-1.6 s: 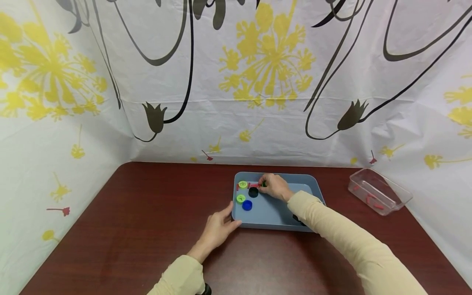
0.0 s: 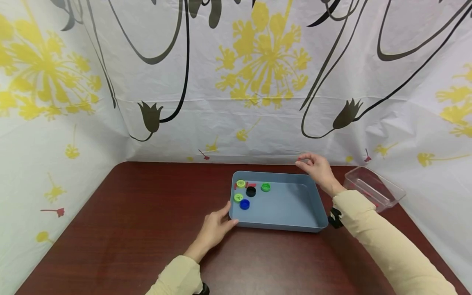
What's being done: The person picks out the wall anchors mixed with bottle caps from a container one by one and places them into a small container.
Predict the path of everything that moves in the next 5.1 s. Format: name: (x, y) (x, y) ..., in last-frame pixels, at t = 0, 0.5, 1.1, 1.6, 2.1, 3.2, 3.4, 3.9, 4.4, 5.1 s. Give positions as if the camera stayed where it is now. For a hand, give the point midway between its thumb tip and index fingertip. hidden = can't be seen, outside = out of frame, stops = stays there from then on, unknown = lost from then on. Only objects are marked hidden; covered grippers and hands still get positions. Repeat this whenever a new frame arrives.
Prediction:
red wall anchor: (302, 160) (341, 160) (374, 179) (370, 186) hidden hidden hidden hidden hidden hidden
right hand: (301, 162) (340, 162) (374, 179) (370, 185) (369, 182) (278, 167) (271, 171) (265, 180) stops

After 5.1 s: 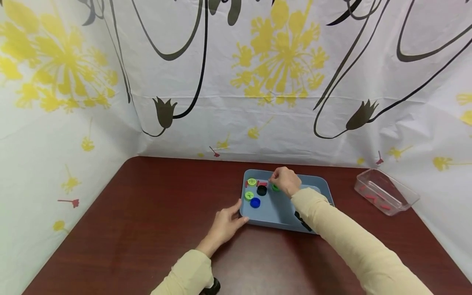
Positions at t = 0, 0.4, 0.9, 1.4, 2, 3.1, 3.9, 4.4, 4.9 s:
right hand: (275, 182) (274, 184) (270, 187) (269, 189) (268, 188) (270, 185) stops

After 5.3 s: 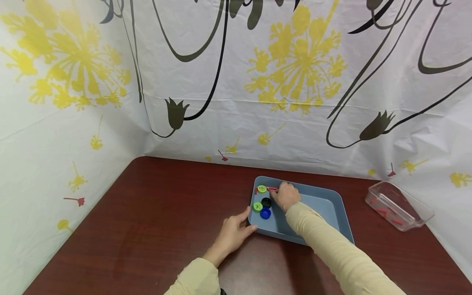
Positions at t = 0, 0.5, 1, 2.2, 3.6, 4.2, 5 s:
red wall anchor: (273, 190) (273, 190) (273, 190) hidden (278, 190) (298, 179) (396, 193)
right hand: (281, 192) (281, 191) (280, 190) (281, 187) (282, 197) (300, 182) (399, 190)

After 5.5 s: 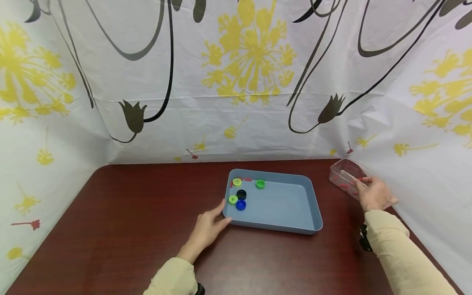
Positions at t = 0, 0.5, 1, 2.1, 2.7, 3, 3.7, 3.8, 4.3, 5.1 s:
right hand: (364, 180) (351, 168) (278, 170) (253, 183) (255, 180) stops

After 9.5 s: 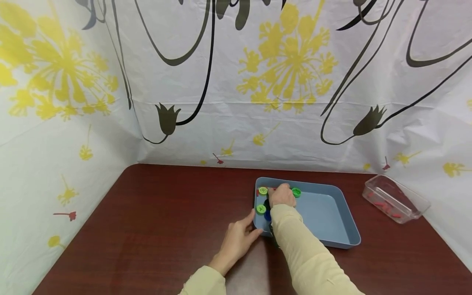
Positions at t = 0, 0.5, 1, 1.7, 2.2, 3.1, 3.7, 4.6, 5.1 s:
red wall anchor: (271, 189) (274, 190) (281, 187) (316, 166) (383, 177) hidden hidden hidden hidden
right hand: (280, 190) (280, 191) (284, 187) (317, 164) (387, 175) (407, 203) (363, 176) (269, 186) (265, 187)

